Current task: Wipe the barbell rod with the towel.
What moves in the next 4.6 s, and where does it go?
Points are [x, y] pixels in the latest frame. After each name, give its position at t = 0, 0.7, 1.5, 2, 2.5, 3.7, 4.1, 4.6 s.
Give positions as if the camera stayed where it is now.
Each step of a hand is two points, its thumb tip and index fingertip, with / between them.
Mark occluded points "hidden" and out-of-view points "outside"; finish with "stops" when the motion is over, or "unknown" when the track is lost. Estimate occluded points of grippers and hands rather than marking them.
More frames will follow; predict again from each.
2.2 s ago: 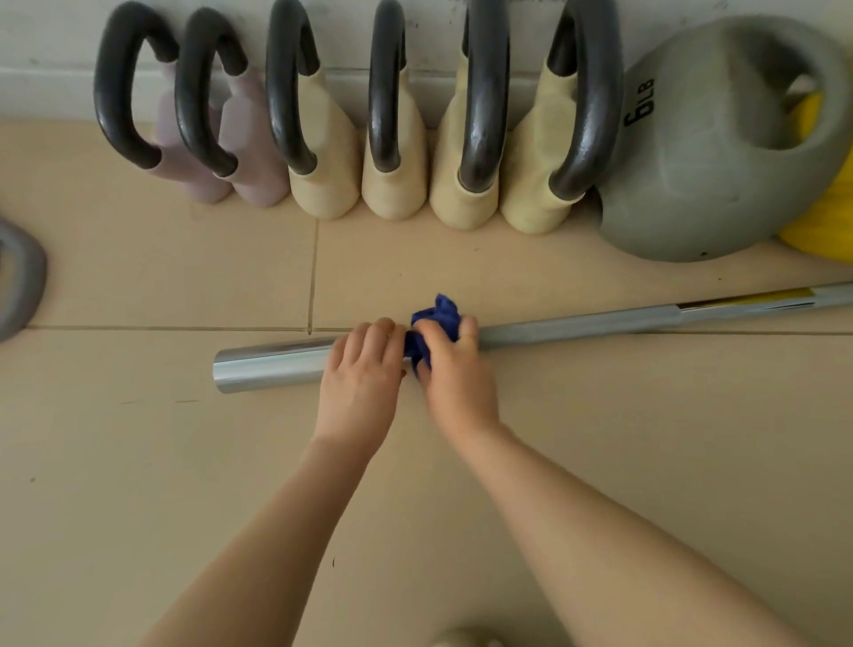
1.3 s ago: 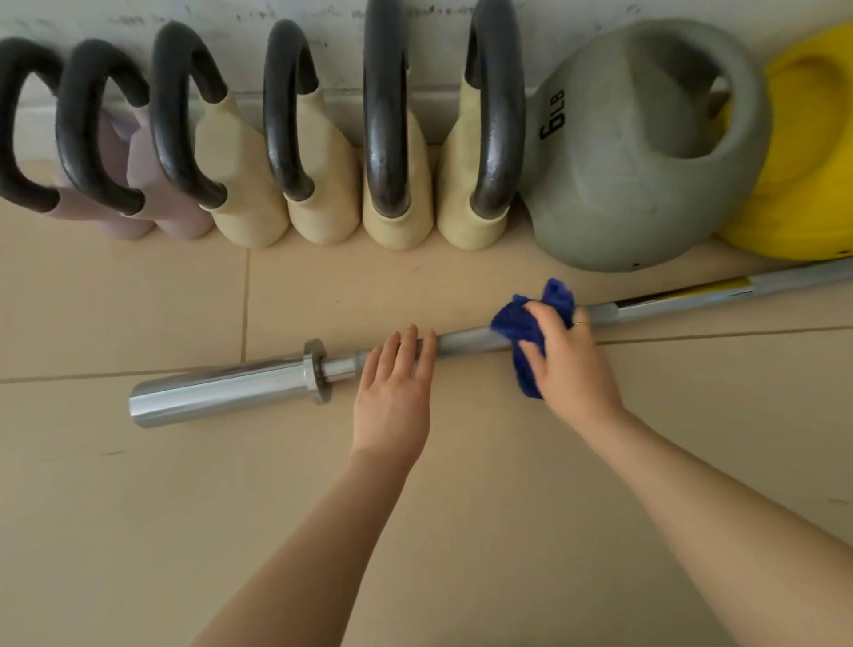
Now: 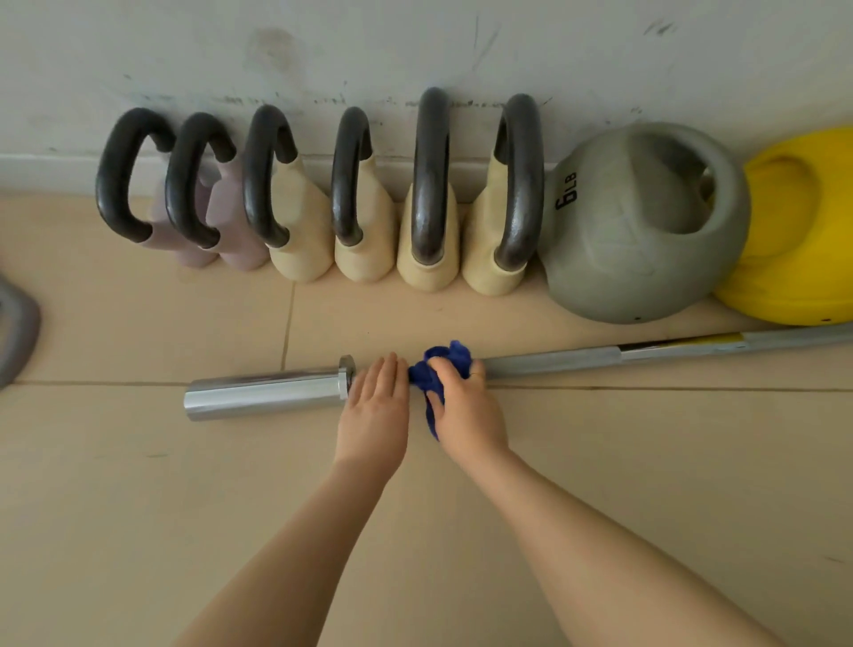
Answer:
dark blue towel: [440, 376] [495, 345] [531, 355] [610, 357] [668, 345] [817, 360] outside outside
steel barbell rod: [681, 348] [669, 342] [678, 343] [704, 349] [706, 350] [684, 384] [700, 388] [711, 400]
left hand: [385, 402]/[394, 363] [352, 394]/[366, 343] [358, 381]/[362, 314] [493, 414]/[516, 351] [537, 405]/[543, 343] [712, 376]/[704, 365] [744, 381]/[736, 352] [783, 384]/[778, 358]
right hand: [434, 384]/[433, 355] [480, 361]/[482, 336] [548, 353]/[545, 325] [620, 351]/[612, 326] [691, 356]/[680, 329] [805, 383]/[789, 352] outside outside

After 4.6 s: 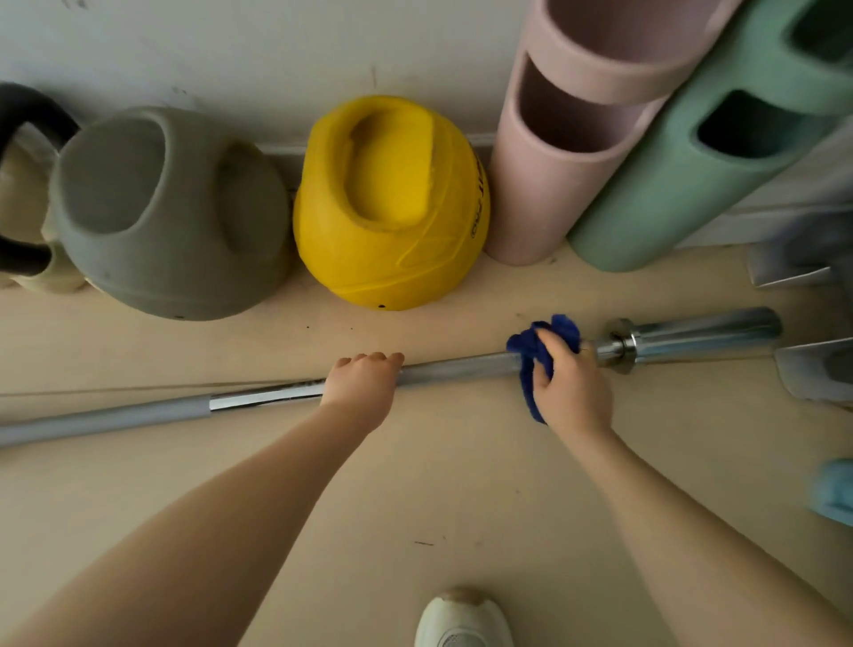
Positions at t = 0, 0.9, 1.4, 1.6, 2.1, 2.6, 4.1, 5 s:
dark blue towel: [540, 354] [467, 358] [429, 376] [364, 399] [399, 404] [485, 393] [520, 316] [344, 345]
steel barbell rod: [287, 392] [282, 396] [279, 421] [283, 432] [283, 439] [282, 424] [283, 367] [280, 371]
left hand: [381, 369]/[401, 342] [381, 377]/[379, 360] [332, 411]/[334, 391] [339, 424]/[329, 420] [338, 428]/[337, 422] [335, 411]/[331, 377] [360, 382]/[382, 324] [321, 373]/[323, 360]
right hand: [539, 359]/[537, 327] [480, 355]/[482, 336] [426, 383]/[425, 359] [356, 417]/[358, 389] [406, 403]/[415, 392] [479, 392]/[486, 360] [497, 335]/[506, 308] [330, 360]/[346, 347]

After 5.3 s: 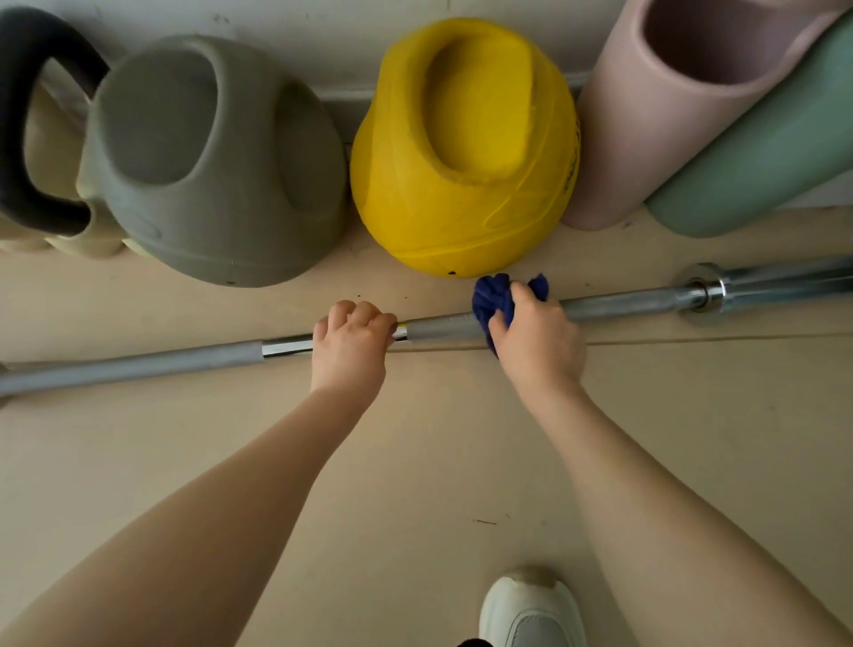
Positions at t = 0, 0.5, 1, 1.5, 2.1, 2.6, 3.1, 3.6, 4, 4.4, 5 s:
dark blue towel: [501, 302] [552, 292] [574, 309] [608, 305] [584, 299] [565, 293] [488, 310] [485, 328] [427, 359] [445, 367] [557, 318]
steel barbell rod: [335, 340] [345, 327] [371, 316] [376, 300] [374, 306] [362, 308] [353, 311] [336, 327] [334, 357] [338, 372] [344, 363]
left hand: [383, 329]/[388, 320] [381, 315]/[390, 295] [448, 367]/[481, 305] [440, 346]/[458, 278] [438, 350]/[459, 286] [434, 346]/[455, 285] [439, 352]/[459, 295] [404, 318]/[400, 312] [407, 349]/[396, 327] [405, 383]/[396, 353] [402, 352]/[400, 336]
right hand: [488, 311]/[498, 297] [535, 307]/[553, 275] [582, 305]/[595, 272] [646, 298]/[660, 303] [595, 287]/[609, 306] [553, 301]/[572, 282] [490, 302]/[498, 291] [498, 311]/[505, 301] [437, 333]/[446, 331] [454, 340]/[462, 336] [550, 307]/[557, 305]

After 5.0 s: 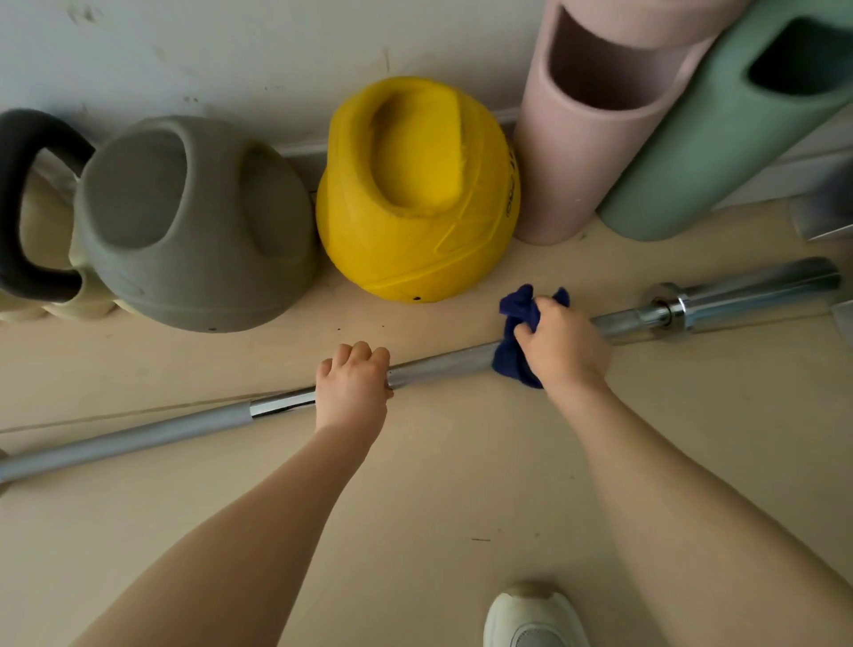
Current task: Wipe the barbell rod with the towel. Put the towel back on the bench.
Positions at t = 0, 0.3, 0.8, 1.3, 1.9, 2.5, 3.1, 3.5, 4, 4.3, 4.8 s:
dark blue towel: [522, 334] [546, 319] [622, 307] [604, 318] [358, 414] [325, 405] [358, 452] [408, 538] [416, 417] [405, 373] [437, 392]
left hand: [381, 381]/[377, 365] [382, 418]/[397, 379] [453, 402]/[480, 354] [457, 369]/[477, 319] [325, 386]/[339, 337] [295, 448]/[314, 398] [343, 422]/[319, 421] [396, 445]/[389, 362] [334, 394]/[318, 411] [417, 407]/[412, 344] [418, 360]/[493, 326]
right hand: [514, 323]/[521, 321] [550, 316]/[556, 307] [613, 309]/[621, 301] [597, 318]/[608, 306] [348, 372]/[358, 359] [316, 378]/[316, 361] [320, 343]/[321, 389] [318, 469]/[315, 450] [498, 351]/[462, 362] [436, 372]/[400, 355] [528, 355]/[501, 333]

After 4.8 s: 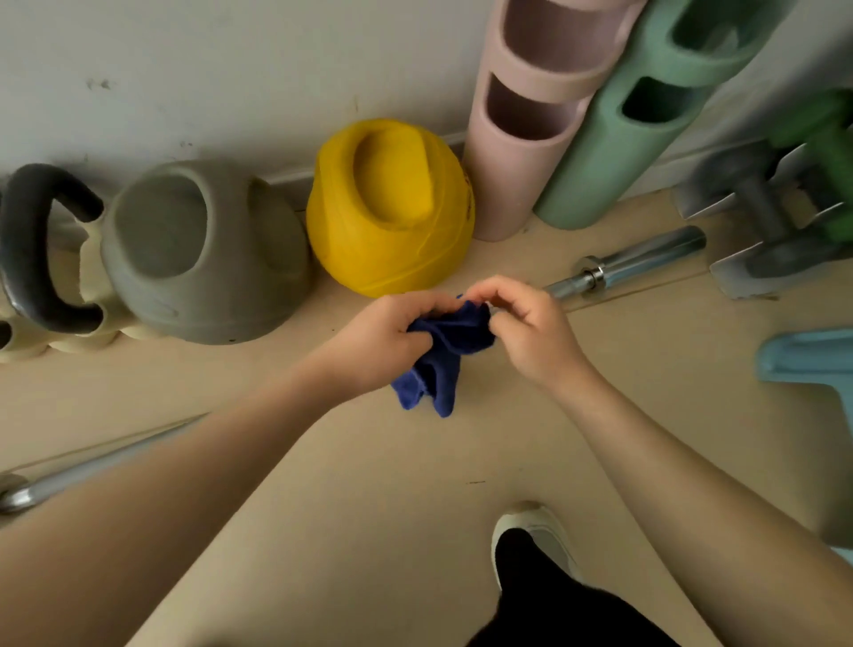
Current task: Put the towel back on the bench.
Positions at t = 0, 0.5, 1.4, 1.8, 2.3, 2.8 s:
dark blue towel: [443, 350] outside hidden hidden outside outside
left hand: [426, 330]/[475, 299] outside unknown
right hand: [500, 316]/[481, 303] outside unknown

